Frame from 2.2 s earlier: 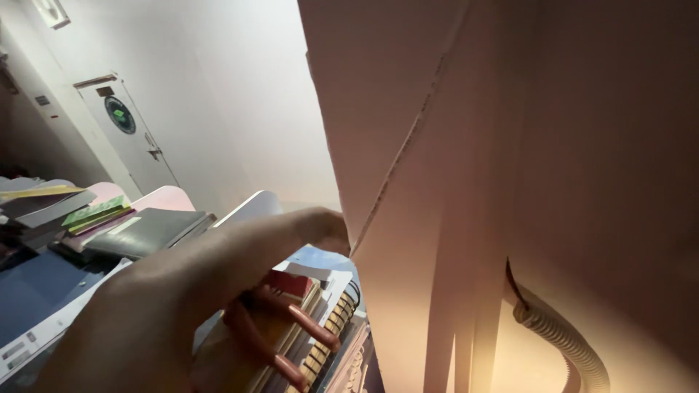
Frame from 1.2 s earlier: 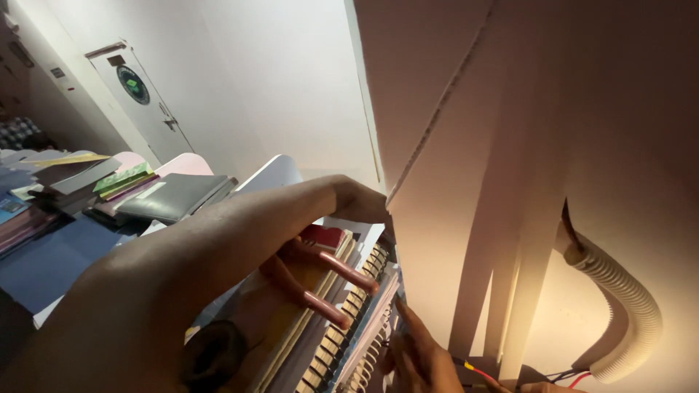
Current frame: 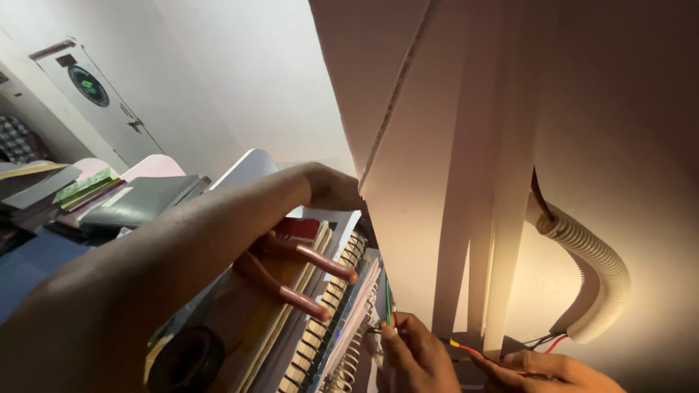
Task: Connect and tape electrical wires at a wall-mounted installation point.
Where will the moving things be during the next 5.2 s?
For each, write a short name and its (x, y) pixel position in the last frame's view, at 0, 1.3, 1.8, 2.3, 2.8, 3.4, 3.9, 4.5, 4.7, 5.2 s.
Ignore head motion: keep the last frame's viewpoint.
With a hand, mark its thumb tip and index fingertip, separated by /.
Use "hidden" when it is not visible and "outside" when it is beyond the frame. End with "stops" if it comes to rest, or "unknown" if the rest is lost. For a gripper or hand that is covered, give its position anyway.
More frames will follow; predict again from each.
yellow tester screwdriver: hidden hidden (53, 365) (53, 365) (53, 365) (53, 365) (53, 365) (462, 282) (560, 262) (460, 374)
green wire: (389, 306) (328, 359) (372, 343) (372, 324) (380, 374) (386, 371) (402, 374) (398, 357) (393, 353) (396, 346)
left hand: (369, 216)/(363, 222) (302, 352)/(320, 338) outside (373, 387)/(374, 376) (367, 377)/(371, 370) (376, 379)/(382, 362) (392, 379)/(391, 373) (391, 362)/(390, 355) (385, 359)/(384, 354) (386, 352)/(388, 343)
right hand: (387, 331)/(384, 327) (428, 355)/(408, 358) (508, 353)/(482, 356) (466, 290)/(422, 292) (505, 319)/(459, 310) (424, 378)/(421, 368) (278, 317)/(291, 293) (224, 301)/(205, 279) (496, 308)/(481, 286) (496, 380)/(487, 374)

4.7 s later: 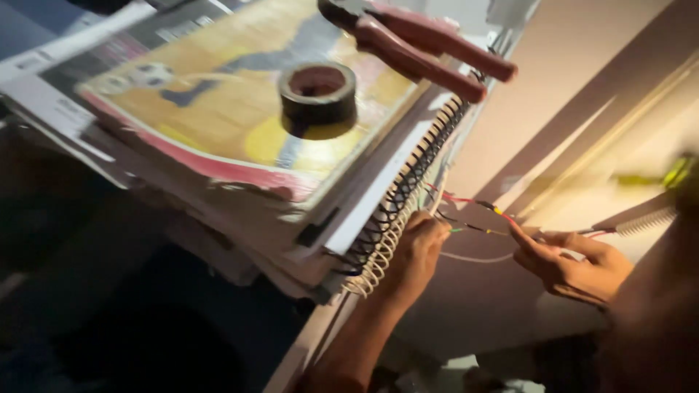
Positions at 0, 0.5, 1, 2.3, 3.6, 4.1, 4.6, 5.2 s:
yellow tester screwdriver: (661, 177) (474, 273) (463, 259) (459, 261) (357, 63) (362, 93) stops
green wire: (455, 230) (458, 226) (415, 198) (457, 220) hidden hidden (469, 242) (464, 241)
left hand: (445, 234)/(445, 230) (449, 229)/(451, 223) (441, 227)/(441, 220) (449, 225)/(448, 218) (449, 230)/(442, 236) (403, 225)/(398, 223) (463, 244)/(459, 235) (457, 242)/(455, 238)
right hand: (589, 202)/(582, 182) (515, 279)/(506, 274) (465, 273)/(457, 259) (472, 284)/(462, 278) (381, 59)/(401, 33) (504, 228)/(516, 229) (522, 253)/(539, 253) (501, 252)/(511, 250)

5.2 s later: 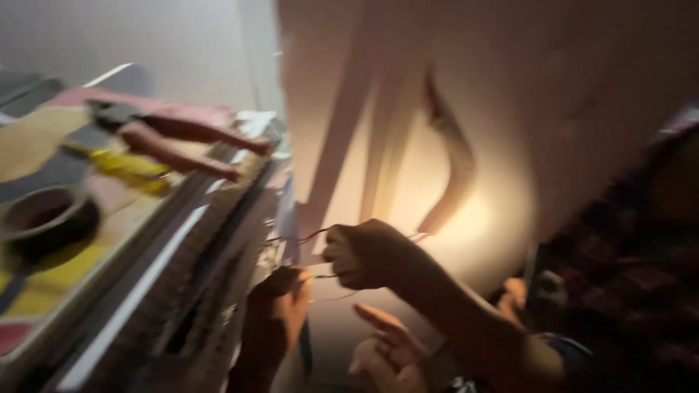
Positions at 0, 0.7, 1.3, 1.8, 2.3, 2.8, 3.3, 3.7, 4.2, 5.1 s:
green wire: (318, 276) (328, 273) (325, 282) (315, 282) (315, 286) (311, 285) (312, 284) (311, 285) (309, 284) (299, 282)
black wire with yellow tape: (329, 276) (329, 276) (329, 276) (329, 276) (329, 276) (327, 279) (325, 282) (323, 285) (321, 282) (309, 287)
left hand: (312, 279)/(309, 276) (320, 283)/(316, 275) (314, 284)/(310, 281) (309, 283)/(301, 277) (308, 283)/(302, 280) (305, 281)/(302, 277) (304, 278)/(301, 275) (304, 278)/(303, 276) (301, 278)/(298, 281) (295, 270)/(295, 273)
right hand: (364, 274)/(370, 271) (354, 261)/(368, 268) (360, 305)/(375, 305) (349, 323)/(342, 313) (338, 309)/(334, 293) (325, 297)/(324, 281) (319, 291)/(316, 289) (318, 288)/(315, 292) (321, 288)/(313, 289) (302, 289)/(305, 283)

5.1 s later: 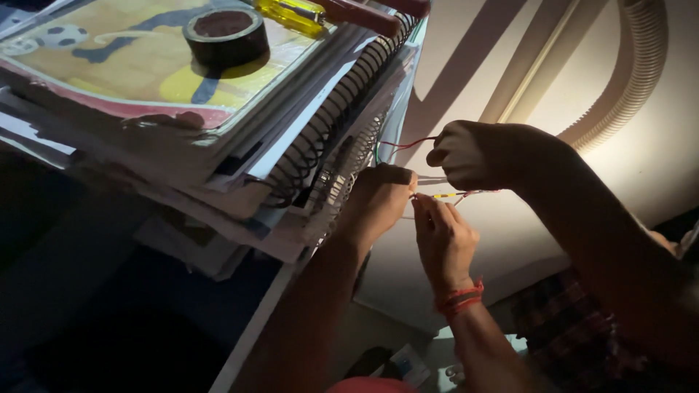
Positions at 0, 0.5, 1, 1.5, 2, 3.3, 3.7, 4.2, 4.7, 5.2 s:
left hand: (410, 184)/(406, 189) (406, 184)/(410, 186) (410, 178)/(405, 187) (407, 182)/(406, 187) (409, 180)/(406, 187) (413, 185)/(416, 185) (407, 170)/(411, 187) (411, 179)/(415, 185) (420, 182)/(418, 181) (412, 191)/(408, 191)
right hand: (417, 202)/(421, 196) (419, 189)/(421, 193) (418, 203)/(420, 191) (419, 193)/(416, 190) (420, 193)/(419, 193) (420, 213)/(419, 214) (422, 202)/(424, 196) (425, 201)/(425, 192) (429, 201)/(428, 194) (432, 202)/(431, 201)

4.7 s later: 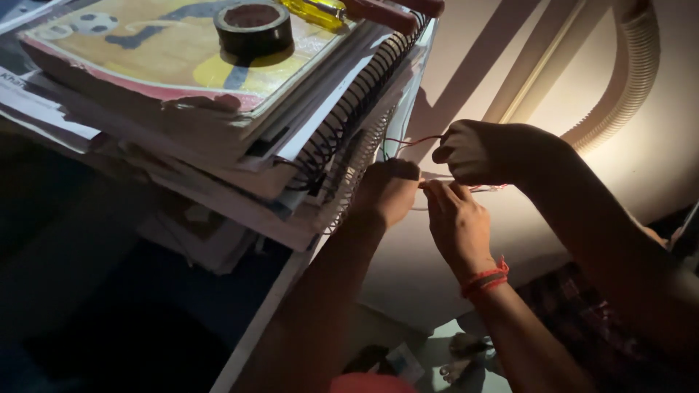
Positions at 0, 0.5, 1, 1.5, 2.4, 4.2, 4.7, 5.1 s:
black electrical tape roll: (253, 28) (253, 28) (253, 28) (253, 28) (400, 219) (405, 198) (408, 200) (410, 202)
green wire: (421, 183) (425, 188) (425, 194) (431, 197) (404, 194) (390, 189) (429, 164) (420, 183)
black wire with yellow tape: (439, 182) (440, 188) (442, 194) (443, 200) (419, 197) hidden hidden hidden
left hand: (422, 176)/(420, 176) (414, 185)/(409, 185) (415, 187)/(411, 195) (415, 188)/(412, 193) (401, 177)/(394, 186) (379, 195)/(382, 195) (305, 159)/(306, 160) (337, 171)/(335, 174)
right hand: (430, 194)/(430, 188) (434, 196)/(432, 195) (430, 198)/(426, 189) (278, 40)/(279, 5) (461, 186)/(473, 183) (416, 218)/(423, 202) unknown

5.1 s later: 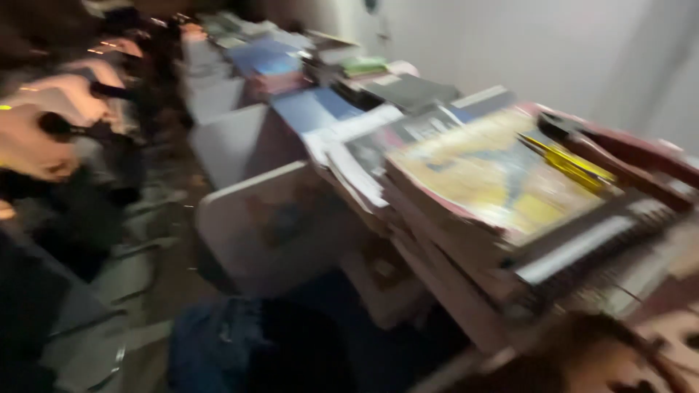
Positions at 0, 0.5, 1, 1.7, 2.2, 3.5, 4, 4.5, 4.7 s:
black electrical tape roll: (564, 307) (567, 311) (580, 302) (571, 303) (569, 327) (558, 323) (576, 325) outside outside
green wire: (582, 292) (563, 310) (537, 262) (534, 259) (528, 260) (535, 259) (541, 248) (547, 230) (545, 242)
black wire with yellow tape: hidden (591, 327) (591, 326) (591, 325) (596, 327) (590, 320) (601, 310) (606, 304) (608, 302)
left hand: (489, 250)/(485, 252) (554, 303)/(547, 316) (558, 299)/(567, 302) (563, 293)/(557, 301) (549, 304)/(548, 303) (568, 289)/(557, 298) (579, 299)/(571, 295) (589, 278)/(582, 276) (585, 298)/(575, 298)

